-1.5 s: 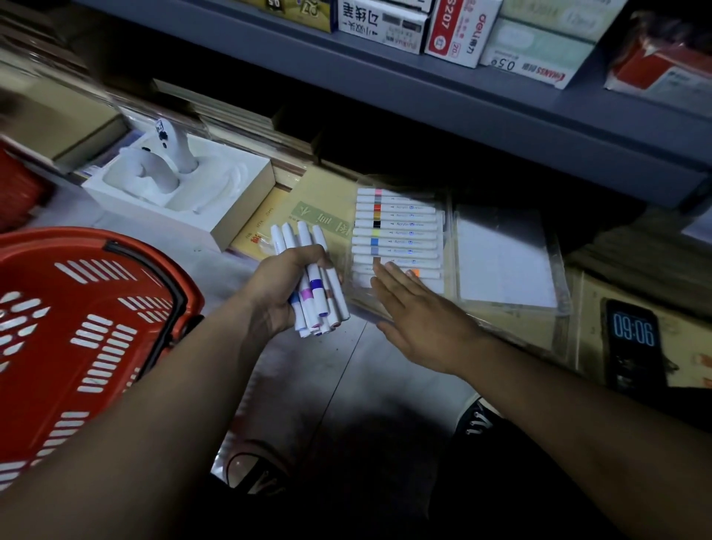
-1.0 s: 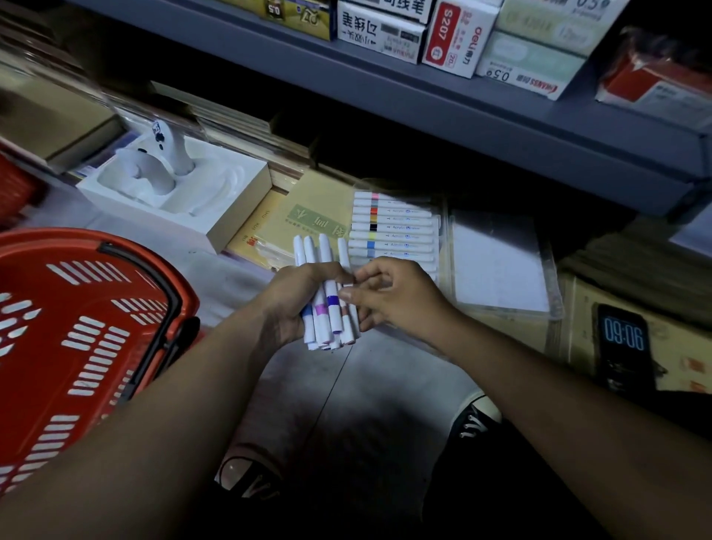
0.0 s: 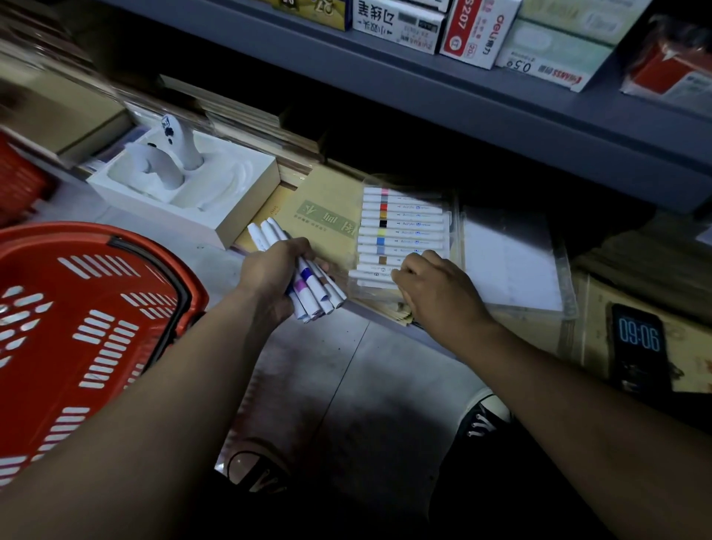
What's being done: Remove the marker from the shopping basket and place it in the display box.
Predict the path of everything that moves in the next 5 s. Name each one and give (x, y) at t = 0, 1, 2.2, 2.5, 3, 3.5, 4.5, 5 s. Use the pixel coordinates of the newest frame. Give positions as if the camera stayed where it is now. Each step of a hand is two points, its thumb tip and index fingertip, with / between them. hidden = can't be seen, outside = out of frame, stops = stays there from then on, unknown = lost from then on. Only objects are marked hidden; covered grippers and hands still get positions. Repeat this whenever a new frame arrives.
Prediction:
bunch of white markers: (296, 271) (301, 272) (293, 273) (294, 273) (301, 274) (302, 277) (299, 270) (311, 274)
white marker with red-orange band: (384, 277) (390, 283) (386, 289) (389, 291) (395, 291) (395, 291) (389, 286) (397, 287)
left hand: (314, 258)/(307, 250) (319, 261)/(310, 252) (316, 255)/(316, 256) (315, 255)/(317, 257) (323, 257)/(325, 258) (325, 261)/(328, 261) (321, 254)/(324, 252) (333, 257)/(336, 254)
right hand: (423, 295)/(413, 295) (384, 330)/(395, 286) (415, 304)/(409, 304) (424, 320)/(416, 303) (406, 351)/(392, 295) (413, 309)/(387, 290) (409, 297)/(386, 284) (409, 299)/(389, 289)

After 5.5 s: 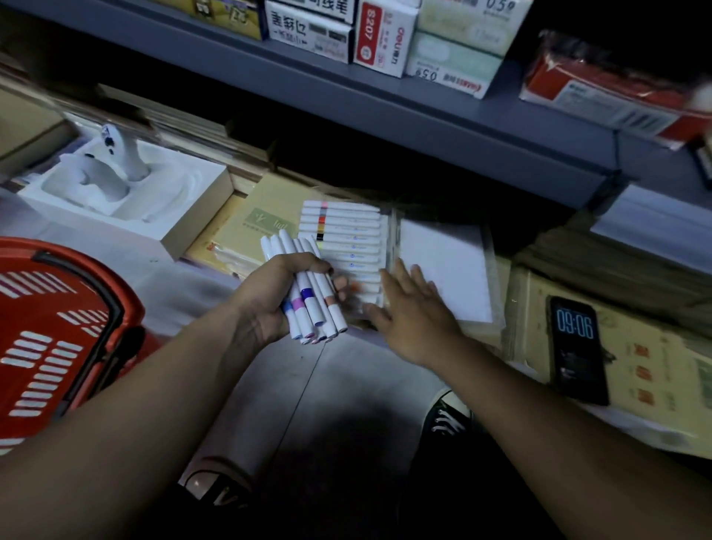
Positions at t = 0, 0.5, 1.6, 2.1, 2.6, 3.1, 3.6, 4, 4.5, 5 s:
bunch of white markers: (303, 287) (342, 283) (312, 306) (309, 305) (322, 293) (337, 287) (337, 294) (331, 294) (337, 299) (324, 296)
clear plastic marker case: (394, 265) (368, 277) (362, 273) stops
white marker with green band: hidden (392, 280) (416, 222) (405, 218) stops
white marker with brown band: (324, 285) (399, 290) (358, 285) (348, 275) (359, 262) (389, 265) (424, 217) (417, 223) (411, 229) (411, 229)
left hand: (331, 271)/(334, 274) (368, 272)/(377, 277) (335, 288)/(330, 283) (334, 281)/(325, 273) (347, 270)/(344, 270) (361, 263)/(360, 267) (358, 275)/(353, 277) (352, 273)/(344, 276) (357, 282)/(352, 282) (346, 270)/(346, 277)
right hand: (368, 303)/(383, 264) (390, 303)/(380, 311) (439, 233)/(422, 218) (429, 225)/(418, 210) (425, 260)/(409, 220) (369, 291)/(364, 274) (442, 231)/(428, 224) (444, 251)/(424, 240) (426, 261)/(416, 234) (361, 298)/(358, 279)

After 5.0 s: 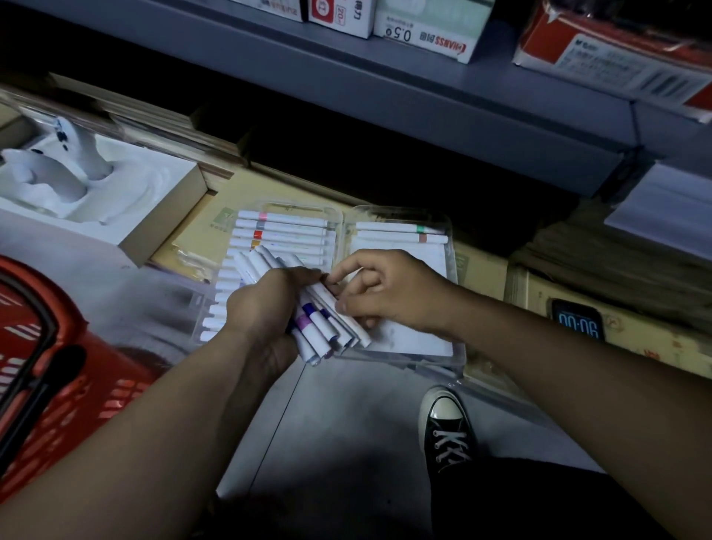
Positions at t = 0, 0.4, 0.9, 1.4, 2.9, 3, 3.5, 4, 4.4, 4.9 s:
white marker with teal band: (336, 308) (365, 241) (390, 233) (389, 241) stops
white marker with dark blue band: hidden hidden hidden hidden hidden hidden hidden hidden (344, 256) (387, 259)
left hand: (322, 276)/(325, 283) (313, 285)/(315, 282) (315, 287)/(324, 284) (319, 288)/(328, 285) (322, 273)/(330, 273) (320, 273)/(329, 273) (323, 266)/(332, 270) (326, 268)/(336, 271) (307, 267)/(313, 267) (314, 270)/(320, 275)
right hand: (339, 308)/(335, 285) (390, 257)/(381, 250) (430, 250)/(421, 248) (405, 264)/(413, 240) (417, 259)/(415, 248) (415, 262)/(414, 249) (398, 286)/(402, 256) (380, 264)/(379, 278) (366, 268)/(362, 262) (409, 262)/(407, 257)

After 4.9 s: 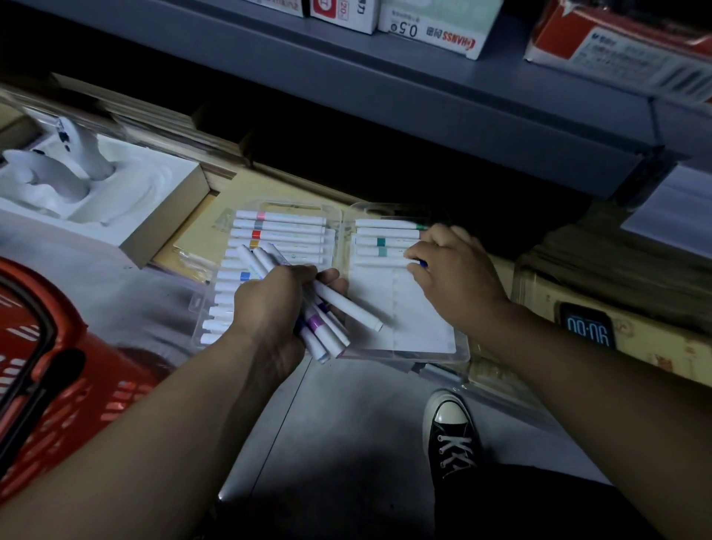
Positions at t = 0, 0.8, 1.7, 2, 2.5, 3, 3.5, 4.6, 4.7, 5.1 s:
white marker with yellow band: (342, 303) (350, 311) (400, 277) (401, 273) (387, 270) (397, 273) stops
white marker with dark blue band: hidden hidden hidden hidden hidden hidden (341, 294) (391, 281) (401, 282) (401, 282)
left hand: (316, 272)/(323, 278) (320, 279)/(327, 282) (310, 279)/(314, 276) (317, 280)/(321, 277) (316, 277)/(322, 276) (322, 280)/(332, 283) (329, 250)/(352, 259) (320, 278)/(326, 269) (322, 276)/(327, 266) (312, 274)/(316, 264)
right hand: (414, 265)/(412, 259) (400, 294)/(399, 261) (425, 277)/(423, 282) (429, 282)/(415, 272) (415, 280)/(410, 282) (402, 313)/(413, 275) (344, 310)/(340, 299) (405, 307)/(400, 269) (383, 320)/(395, 265) (363, 324)/(386, 267)

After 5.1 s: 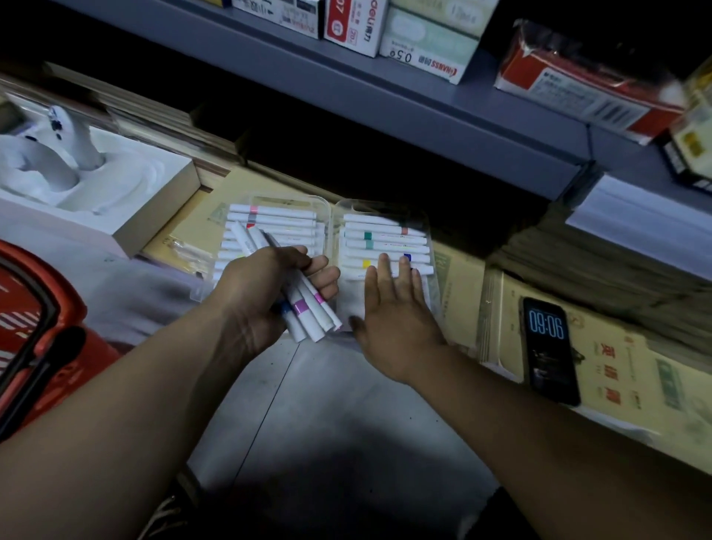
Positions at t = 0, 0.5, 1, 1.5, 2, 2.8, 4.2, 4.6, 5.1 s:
bunch of white markers: (286, 282) (315, 282) (303, 274) (310, 265) (282, 285) (288, 281) (309, 277) (280, 277) (281, 278)
white marker with pink band: hidden hidden hidden (337, 263) (383, 271) (383, 282) stops
white marker with olive band: hidden hidden hidden hidden hidden hidden (340, 277) (391, 297) (383, 293)
left hand: (308, 262)/(311, 253) (334, 263)/(337, 256) (322, 255)/(339, 260) (320, 233)/(339, 240) (296, 255)/(317, 272) (309, 254)/(321, 262) (327, 243)/(349, 263) (289, 255)/(306, 271) (291, 252)/(309, 268)
right hand: (350, 311)/(372, 260) (354, 314)/(374, 263) (353, 318)/(370, 262) (358, 250)/(354, 272) (407, 277)/(397, 277) (373, 326)/(389, 295) (337, 296)/(333, 284) (415, 295)/(404, 293) (418, 310)/(408, 285)

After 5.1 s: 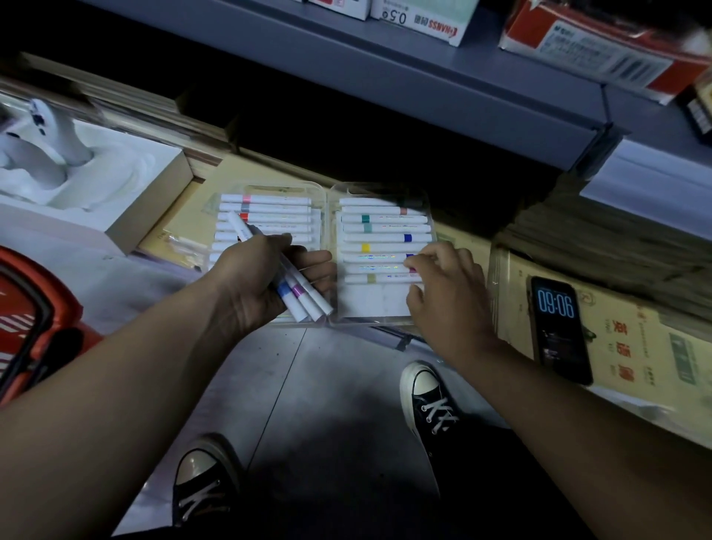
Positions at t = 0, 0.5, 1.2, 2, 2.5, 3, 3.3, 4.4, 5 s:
plain white marker: hidden hidden (370, 263) (381, 288) stops
white marker with purple band: hidden hidden (277, 273) (283, 272) (302, 276) (356, 277) (390, 299) stops
white marker with light blue band: hidden hidden (269, 275) (271, 274) (286, 275) (293, 278) (274, 284) (328, 288) (380, 310)
left hand: (289, 241)/(309, 256) (286, 230)/(314, 256) (282, 233)/(311, 261) (286, 234)/(315, 261) (294, 231)/(324, 261) (311, 246)/(336, 279) (303, 262)/(310, 274) (324, 264)/(334, 275) (343, 312)/(351, 333)
right hand: (424, 295)/(412, 269) (364, 317)/(389, 268) (388, 271)/(379, 262) (408, 297)/(402, 276) (362, 301)/(375, 281) (363, 284)/(355, 278) (414, 299)/(405, 290) (377, 336)/(383, 294) (411, 310)/(401, 303)

